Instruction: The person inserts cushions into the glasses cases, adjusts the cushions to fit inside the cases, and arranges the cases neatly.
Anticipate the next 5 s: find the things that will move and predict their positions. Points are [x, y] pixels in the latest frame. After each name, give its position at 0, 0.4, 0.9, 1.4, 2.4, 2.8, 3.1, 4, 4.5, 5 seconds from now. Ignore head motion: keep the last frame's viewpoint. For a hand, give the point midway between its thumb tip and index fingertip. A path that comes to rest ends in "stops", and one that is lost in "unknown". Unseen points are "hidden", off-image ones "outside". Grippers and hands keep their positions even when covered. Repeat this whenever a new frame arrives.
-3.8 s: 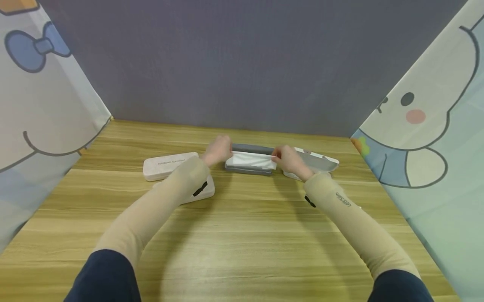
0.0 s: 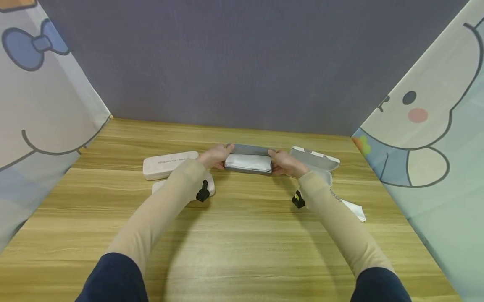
right hand: [273, 152] [274, 153] [272, 155] [269, 159] [269, 161] [270, 161] [270, 161] [270, 164] stops

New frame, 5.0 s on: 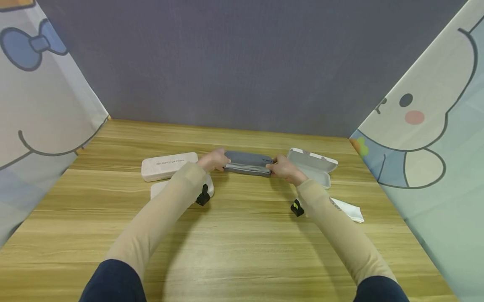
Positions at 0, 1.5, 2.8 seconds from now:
left hand: [225, 155] [216, 152] unknown
right hand: [267, 167] [258, 163] unknown

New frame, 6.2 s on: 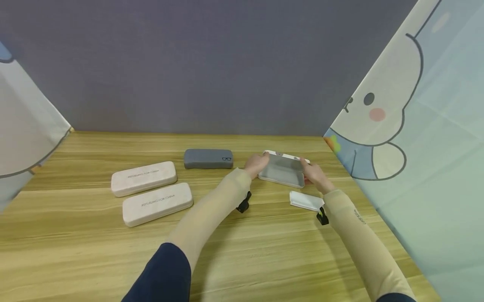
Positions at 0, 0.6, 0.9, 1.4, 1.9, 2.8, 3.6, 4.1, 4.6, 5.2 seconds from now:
white patterned glasses case: [283, 169] [267, 173] [258, 175] [247, 178] stops
folded white cloth: [308, 201] [308, 201] [308, 201] [308, 201] [308, 201] [308, 201] [318, 203] [316, 201] [316, 202] [302, 192]
left hand: [264, 155] [245, 160] [235, 161] [224, 165] [223, 168] [287, 173] [294, 194] [294, 194] [295, 198] [276, 190]
right hand: [306, 163] [288, 165] [279, 168] [269, 169] [278, 164] [326, 168] [334, 195] [332, 203] [334, 206] [321, 191]

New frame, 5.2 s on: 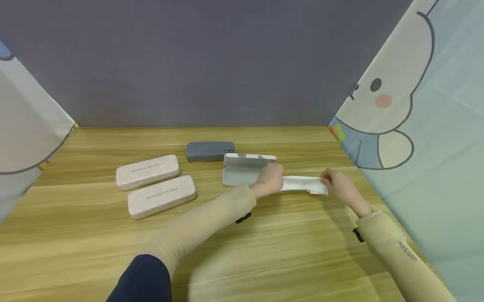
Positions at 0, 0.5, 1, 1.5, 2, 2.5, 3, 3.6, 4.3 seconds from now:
folded white cloth: [303, 184] [264, 178] [247, 177] stops
left hand: [278, 183] [239, 177] [224, 170] [223, 166] [225, 170] [224, 158] [225, 159] [226, 165] unknown
right hand: [324, 182] [286, 173] [268, 173] [265, 174] [271, 169] [272, 159] [270, 162] [268, 170] unknown

